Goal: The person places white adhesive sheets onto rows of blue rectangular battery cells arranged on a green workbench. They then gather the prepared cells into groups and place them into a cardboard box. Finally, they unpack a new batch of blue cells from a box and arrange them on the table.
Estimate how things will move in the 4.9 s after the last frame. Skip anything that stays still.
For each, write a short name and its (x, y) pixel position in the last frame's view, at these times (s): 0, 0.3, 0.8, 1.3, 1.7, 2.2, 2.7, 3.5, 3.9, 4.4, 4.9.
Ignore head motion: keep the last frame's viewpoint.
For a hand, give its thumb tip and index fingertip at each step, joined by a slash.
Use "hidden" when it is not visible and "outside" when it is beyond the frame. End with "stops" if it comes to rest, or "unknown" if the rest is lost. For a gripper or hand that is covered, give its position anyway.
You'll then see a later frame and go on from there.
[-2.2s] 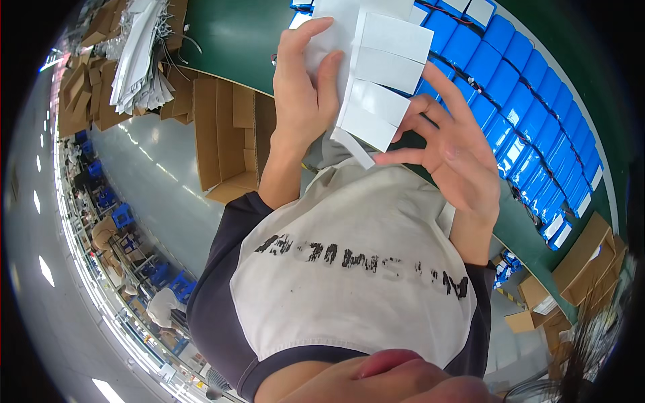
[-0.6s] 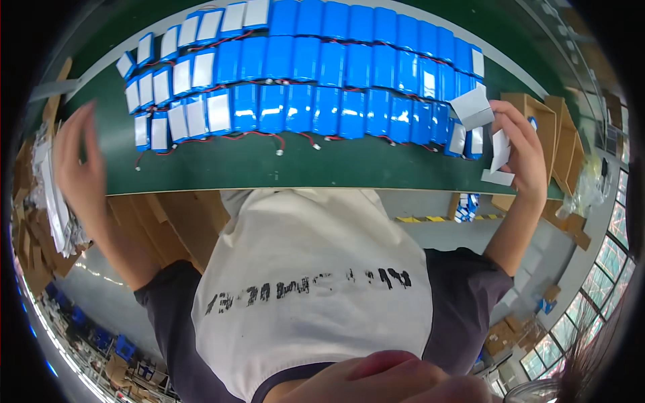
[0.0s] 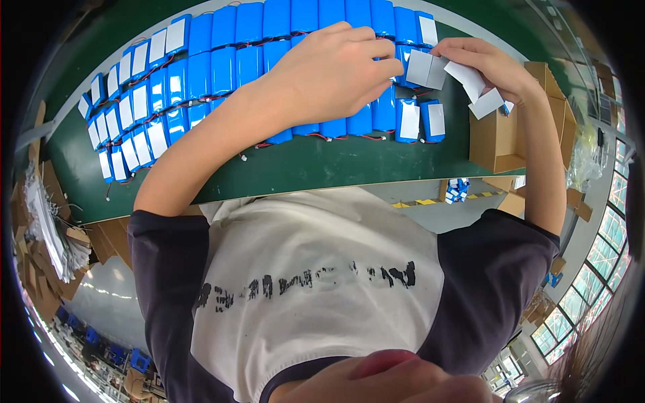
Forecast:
bunch of white adhesive pads: (456, 77) (448, 74) (452, 38) (442, 30) (437, 5) (390, 0) outside outside outside (401, 56) (404, 63)
left hand: (382, 84)/(388, 73) (387, 80)/(402, 67) (386, 83)/(405, 66) (388, 51)/(402, 28) (379, 43)/(394, 25) (377, 24)/(368, 28) (378, 20)/(381, 19) (361, 41)/(378, 21) (371, 35)/(383, 19) (343, 57)/(354, 43) (358, 82)/(378, 68)
right hand: (444, 51)/(434, 52) (428, 44)/(420, 49) (433, 7)/(422, 16) (421, 2)/(418, 5) (437, 2)/outside (397, 4)/outside outside (387, 3)/outside outside (409, 48)/(396, 37) (399, 51)/(393, 43)

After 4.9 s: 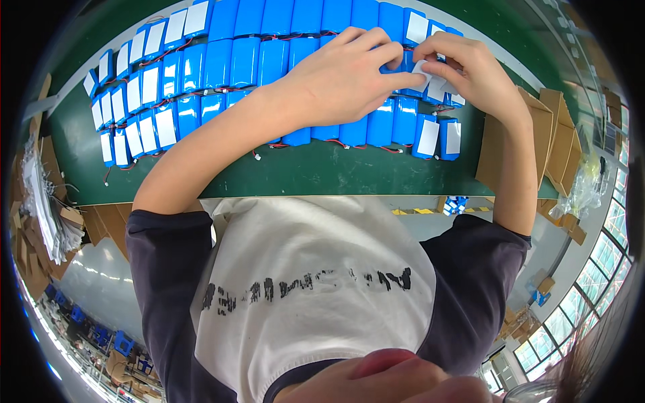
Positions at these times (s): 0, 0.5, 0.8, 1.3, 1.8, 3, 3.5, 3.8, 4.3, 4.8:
bunch of white adhesive pads: (431, 79) (444, 94) (418, 126) (407, 124) hidden hidden (408, 122) stops
large white sheet of adhesive pads: hidden hidden hidden hidden hidden hidden (239, 71) (179, 138) (173, 144) (190, 146)
left hand: (381, 90)/(404, 80) (383, 92)/(403, 77) (353, 125)/(379, 109) (365, 143)/(407, 134) unknown
right hand: (427, 65)/(421, 56) (459, 92)/(449, 53) (418, 117)/(409, 91) (416, 101)/(409, 85) (388, 79)/(394, 80) (329, 97)/(330, 95) (261, 39)/outside (195, 115)/(194, 86) (206, 89)/(224, 50) (192, 102)/(202, 55)

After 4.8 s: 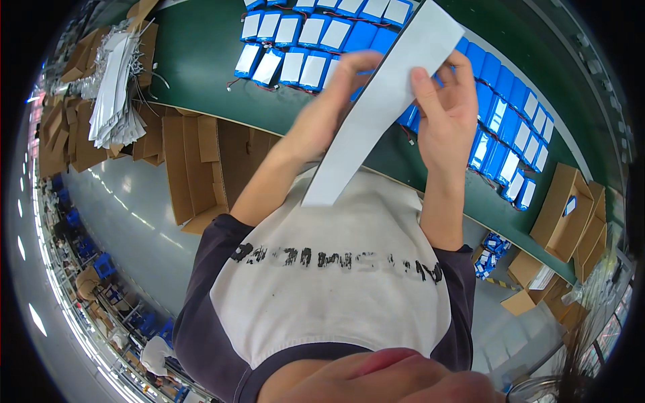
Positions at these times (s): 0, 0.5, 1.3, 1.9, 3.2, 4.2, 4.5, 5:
large white sheet of adhesive pads: (381, 101) (389, 68) (397, 111) (437, 90) (410, 139) (399, 132) (370, 131) (372, 134)
strip of white adhesive pads: hidden hidden (530, 107) (540, 96) (519, 162) (517, 153) (487, 152) (477, 153)
left hand: (357, 77)/(376, 56) (361, 60)/(366, 28) (460, 113)/(445, 102) (506, 102)/(503, 86) (479, 159)/(494, 137) (474, 175)/(488, 148) (445, 202)/(458, 174) (444, 179)/(453, 158)
right hand: (415, 72)/(428, 47) (428, 89)/(418, 59) (531, 91)/(531, 97) (551, 89)/(550, 79) (523, 149)/(524, 123) (529, 152)/(534, 129) (495, 145)/(497, 119) (488, 133)/(486, 125)

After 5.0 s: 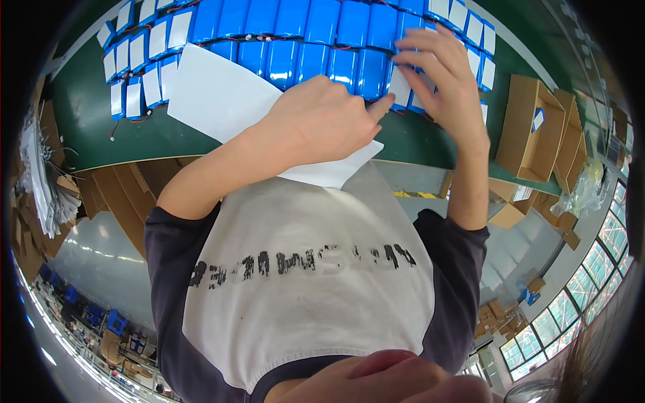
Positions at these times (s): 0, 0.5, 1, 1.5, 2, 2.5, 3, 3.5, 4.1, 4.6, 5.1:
large white sheet of adhesive pads: (262, 111) (110, 133) (226, 57) (222, 61) (196, 82) (185, 74) (102, 88) (102, 67) stops
strip of white adhesive pads: hidden hidden hidden hidden hidden hidden (440, 29) (440, 12) (448, 11) (438, 48) (461, 19)
right hand: (408, 61)/(400, 52) (195, 124)/(196, 99) (253, 61)/(252, 65) (260, 36)/(255, 43) (207, 86)/(208, 27) (222, 100)/(215, 30) outside outside outside (431, 28)/(423, 16) outside

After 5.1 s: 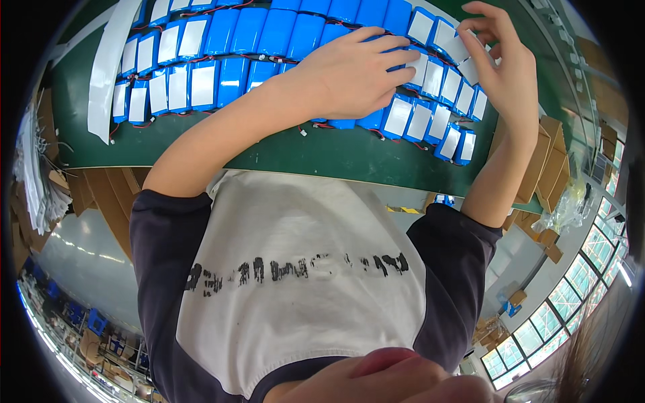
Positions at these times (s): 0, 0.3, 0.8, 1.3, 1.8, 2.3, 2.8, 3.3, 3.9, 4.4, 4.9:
large white sheet of adhesive pads: (108, 62) (108, 62) (108, 62) (108, 62) (108, 62) (108, 62) (108, 62) (108, 62) (108, 62) (81, 95) (155, 150)
strip of white adhesive pads: (462, 55) (429, 39) (416, 23) (423, 36) (372, 98) (378, 96) (384, 94) (382, 105) (378, 101) stops
left hand: (392, 89)/(404, 72) (371, 58)/(376, 43) (373, 30)/(389, 11) (384, 45)/(391, 11) (350, 96)/(355, 82) (370, 116)/(384, 85) (376, 117)/(372, 86) (347, 127)/(374, 104) (242, 102)/(231, 65) (78, 121)/(75, 115) (77, 124)/(49, 109)
right hand: (468, 36)/(465, 16) (429, 20)/(428, 4) outside (440, 39)/(441, 17) (427, 62)/(434, 49) (396, 52)/(402, 41) (399, 76)/(405, 66) (388, 99)/(392, 93) (400, 83)/(415, 68) (357, 81)/(362, 63) (181, 130)/(182, 104)

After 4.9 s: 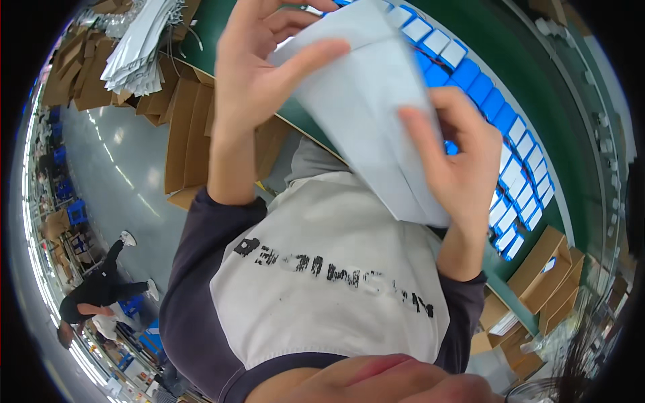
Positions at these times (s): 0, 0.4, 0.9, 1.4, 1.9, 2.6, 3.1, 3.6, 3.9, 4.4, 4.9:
large white sheet of adhesive pads: (363, 111) (394, 114) (390, 129) (369, 104) (348, 103) (343, 104) (366, 105) (413, 142) (444, 141) (428, 139) (425, 128)
single white adhesive pad with black underside: hidden hidden (443, 108) (524, 153) (473, 178) (470, 172) (470, 171) (470, 171) hidden hidden hidden
left hand: (342, 31)/outside (395, 63)/(401, 60) (408, 79)/(425, 61) (343, 40)/(350, 20) (329, 51)/(335, 33) (319, 52)/(327, 34) (344, 40)/(352, 27) (430, 65)/(448, 92) (430, 115)/(429, 125) (428, 127)/(418, 127) (421, 96)/(422, 67)
right hand: (401, 117)/(410, 103) (438, 97)/(471, 75) (421, 114)/(453, 93) (525, 169)/(519, 160) (455, 192)/(471, 185) (456, 188)/(465, 181) (434, 198)/(458, 174) (451, 112)/(431, 116) (514, 126)/(489, 123) (475, 132)/(495, 103) (493, 141)/(485, 100)

